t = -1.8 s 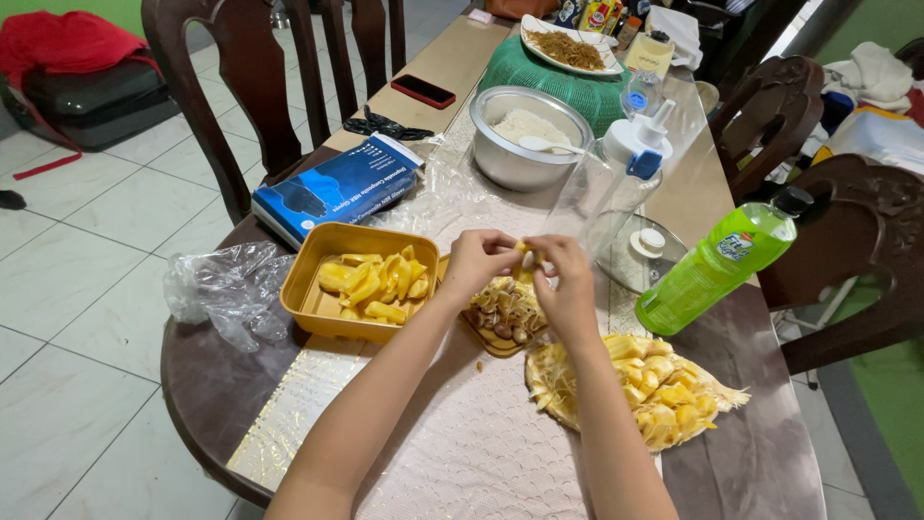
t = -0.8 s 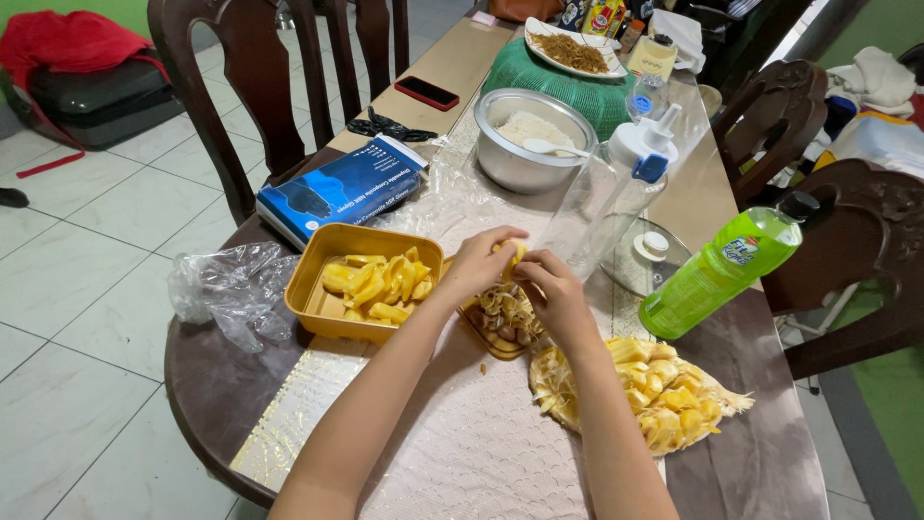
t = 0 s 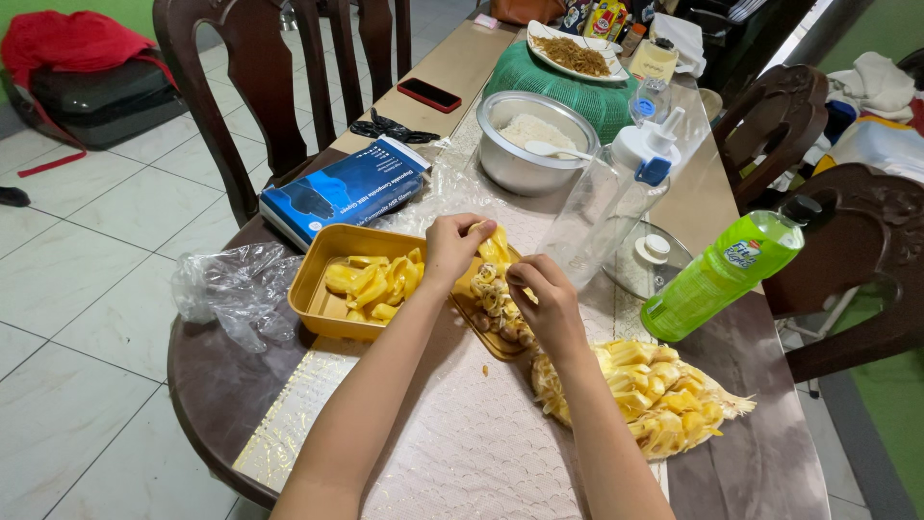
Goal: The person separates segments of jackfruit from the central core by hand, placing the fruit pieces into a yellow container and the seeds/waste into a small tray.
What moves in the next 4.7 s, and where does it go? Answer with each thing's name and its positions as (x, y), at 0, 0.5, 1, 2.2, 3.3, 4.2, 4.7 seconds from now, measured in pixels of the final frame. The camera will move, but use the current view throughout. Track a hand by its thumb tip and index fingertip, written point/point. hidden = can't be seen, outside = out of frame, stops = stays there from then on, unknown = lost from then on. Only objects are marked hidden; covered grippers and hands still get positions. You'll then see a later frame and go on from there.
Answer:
yellow jackfruit pod: (492, 243) (449, 212) (411, 277) hidden hidden hidden hidden
left hand: (492, 225)/(489, 225) (442, 189)/(446, 190) (416, 263)/(414, 260) (621, 384)/(652, 379) (610, 372)/(617, 360) (581, 365)/(564, 357) (577, 355)/(565, 351)
right hand: (509, 285)/(511, 270) (518, 280)/(519, 268) (533, 283)/(530, 272) (671, 315)/(655, 302) (651, 365)/(648, 351) (637, 384)/(641, 375) (642, 390)/(649, 385)

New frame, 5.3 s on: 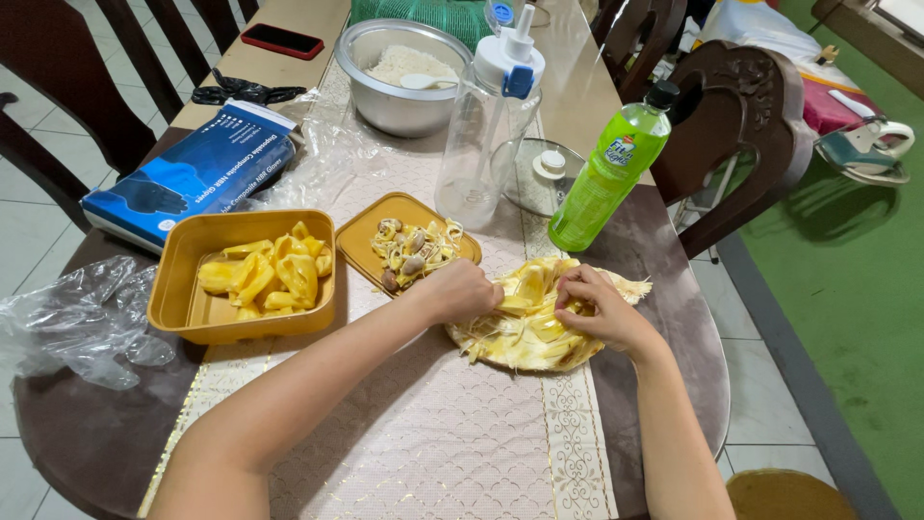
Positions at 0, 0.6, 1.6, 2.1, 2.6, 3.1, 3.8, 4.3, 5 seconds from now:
yellow jackfruit pod: (507, 296) (429, 260) (403, 208) (405, 208) (394, 218) (326, 169) (405, 223) (410, 230) (380, 188)
large jackfruit section with rind: (543, 316) (539, 316) (526, 329) stops
left hand: (487, 298)/(474, 297) (421, 282)/(391, 265) (403, 223)/(407, 186) (404, 216)/(400, 216) (402, 210)/(404, 209) (316, 153)/(332, 158) (412, 227)/(414, 212) (402, 238)/(413, 230) (382, 190)/(388, 185)
right hand: (555, 320)/(563, 315) (551, 316)/(559, 311) (413, 218)/(420, 195) (409, 222)/(417, 210) (409, 226)/(406, 208) (439, 204)/(444, 198) (410, 231)/(401, 207) (422, 232)/(422, 222) (424, 216)/(425, 211)

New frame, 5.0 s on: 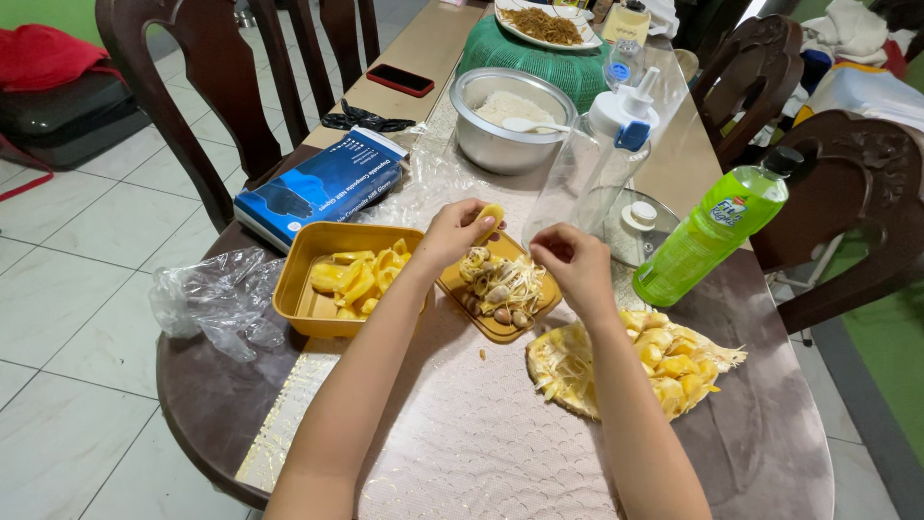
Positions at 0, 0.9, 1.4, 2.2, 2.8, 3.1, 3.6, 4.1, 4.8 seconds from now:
yellow jackfruit pod: (491, 218) (513, 238) (499, 240) (512, 232) (524, 245) (522, 245) (522, 247) (508, 243) (497, 270)
left hand: (493, 221)/(497, 216) (501, 236)/(515, 221) (481, 235)/(493, 227) (514, 231)/(517, 225) (519, 247)/(522, 231) (510, 237)/(513, 229) (507, 232)/(515, 233) (500, 237)/(483, 221) (517, 242)/(514, 259)
right hand: (535, 248)/(535, 244) (518, 250)/(518, 247) (517, 251)/(520, 249) (525, 245)/(524, 231) (529, 251)/(529, 236) (533, 249)/(526, 235) (531, 249)/(521, 236) (513, 266)/(515, 245) (505, 279)/(503, 261)

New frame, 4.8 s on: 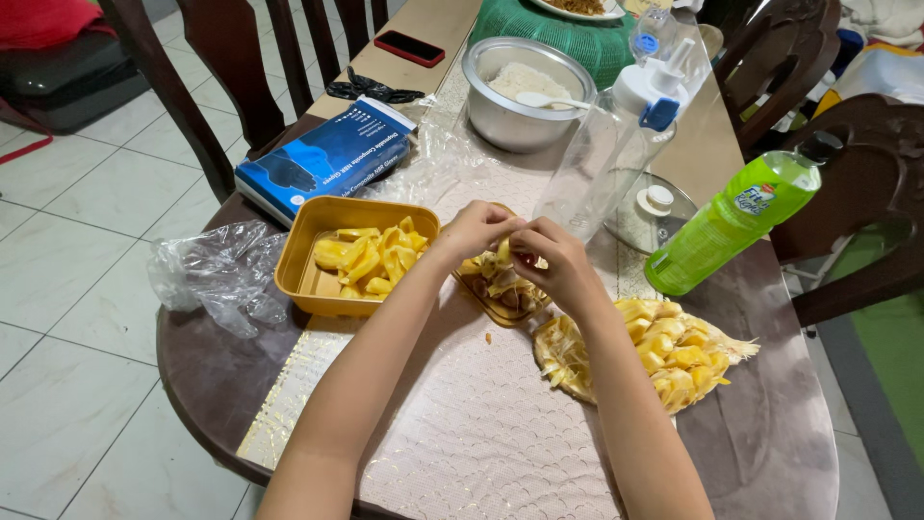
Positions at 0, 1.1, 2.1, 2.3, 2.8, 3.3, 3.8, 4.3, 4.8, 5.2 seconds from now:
yellow jackfruit pod: (505, 251) (438, 173) hidden hidden hidden hidden hidden hidden hidden hidden
yellow jackfruit pod: hidden hidden hidden hidden hidden hidden (605, 324) (564, 236) (535, 223) (523, 209)
left hand: (526, 223)/(522, 240) (435, 159)/(422, 158) (575, 317)/(598, 310) (601, 302)/(623, 305) (634, 333)/(637, 330) (608, 328)/(612, 321) (601, 347)/(566, 323) (573, 262)/(543, 254) (529, 236)/(512, 238) (532, 227)/(523, 218)
right hand: (514, 261)/(512, 243) (508, 243)/(511, 232) (652, 310)/(648, 295) (678, 311)/(670, 301) (671, 313)/(665, 297) (665, 323)/(660, 299) (658, 337)/(653, 323) (656, 339)/(656, 325) (563, 232)/(565, 204) (541, 225)/(545, 210)

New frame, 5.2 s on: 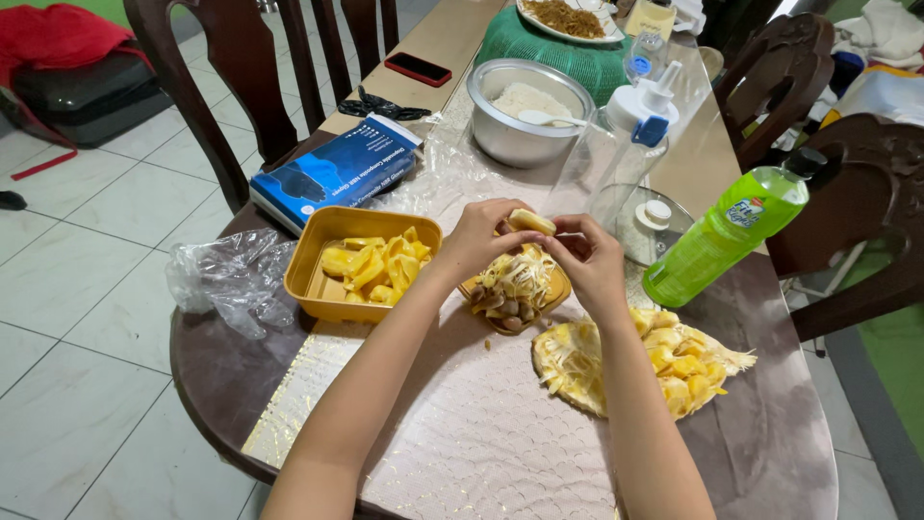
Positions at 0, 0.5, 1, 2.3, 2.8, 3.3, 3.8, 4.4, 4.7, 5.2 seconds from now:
yellow jackfruit pod: (530, 222) (519, 242) (526, 253) (516, 220) (527, 252) (507, 218) (513, 217) (534, 224) (548, 244) (543, 250)
left hand: (539, 240)/(530, 231) (527, 246)/(525, 237) (530, 256)/(536, 243) (515, 218)/(518, 209) (526, 256)/(532, 240) (510, 217)/(508, 216) (510, 205)/(515, 203) (530, 223)/(538, 210) (546, 244)/(533, 226) (529, 263)/(537, 243)
right hand: (547, 238)/(552, 224) (540, 253)/(538, 239) (542, 249)/(546, 241) (555, 244)/(552, 232) (545, 251)/(544, 242) (533, 265)/(536, 260) (535, 269)/(538, 267) (557, 236)/(545, 228) (558, 242)/(556, 233) (560, 241)/(552, 234)

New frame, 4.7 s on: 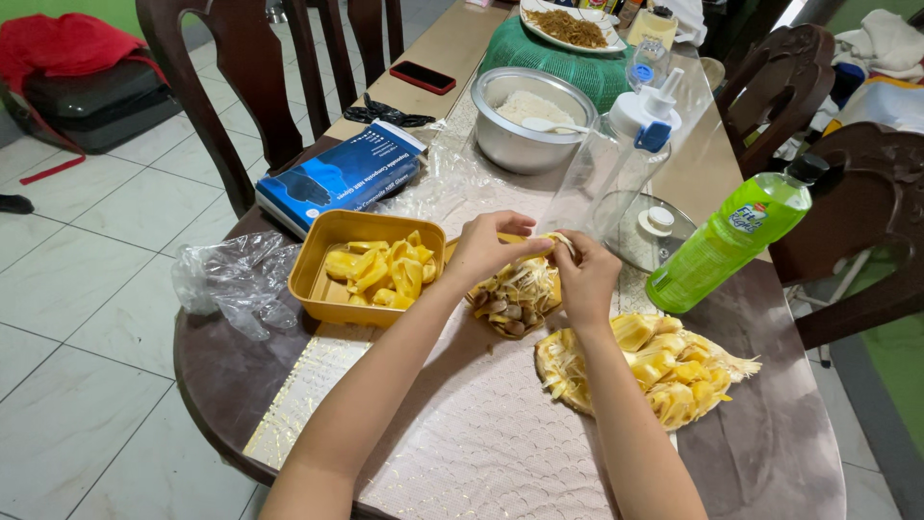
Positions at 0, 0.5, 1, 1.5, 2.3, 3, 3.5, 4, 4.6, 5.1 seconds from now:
yellow jackfruit pod: (547, 244) (543, 251) (548, 241) (504, 219) (528, 224) (531, 239) (523, 246) (541, 237) (507, 203) (532, 230)
tuft of pale jackfruit fibers: (563, 241) (564, 239) (573, 238) (578, 230) hidden hidden hidden hidden hidden hidden
left hand: (545, 244)/(533, 227) (529, 263)/(537, 244) (531, 243)/(529, 218) (517, 214)/(514, 200) (532, 226)/(538, 199) (531, 224)/(537, 219) (529, 249)/(529, 247) (536, 240)/(545, 236) (495, 195)/(514, 196) (537, 229)/(525, 206)
right hand: (557, 243)/(556, 234) (560, 241)/(552, 235) (582, 238)/(579, 240) (594, 232)/(590, 228) (536, 247)/(542, 239) (548, 240)/(551, 220) (536, 255)/(541, 246) (566, 233)/(565, 226) (532, 252)/(530, 240) (541, 244)/(550, 227)

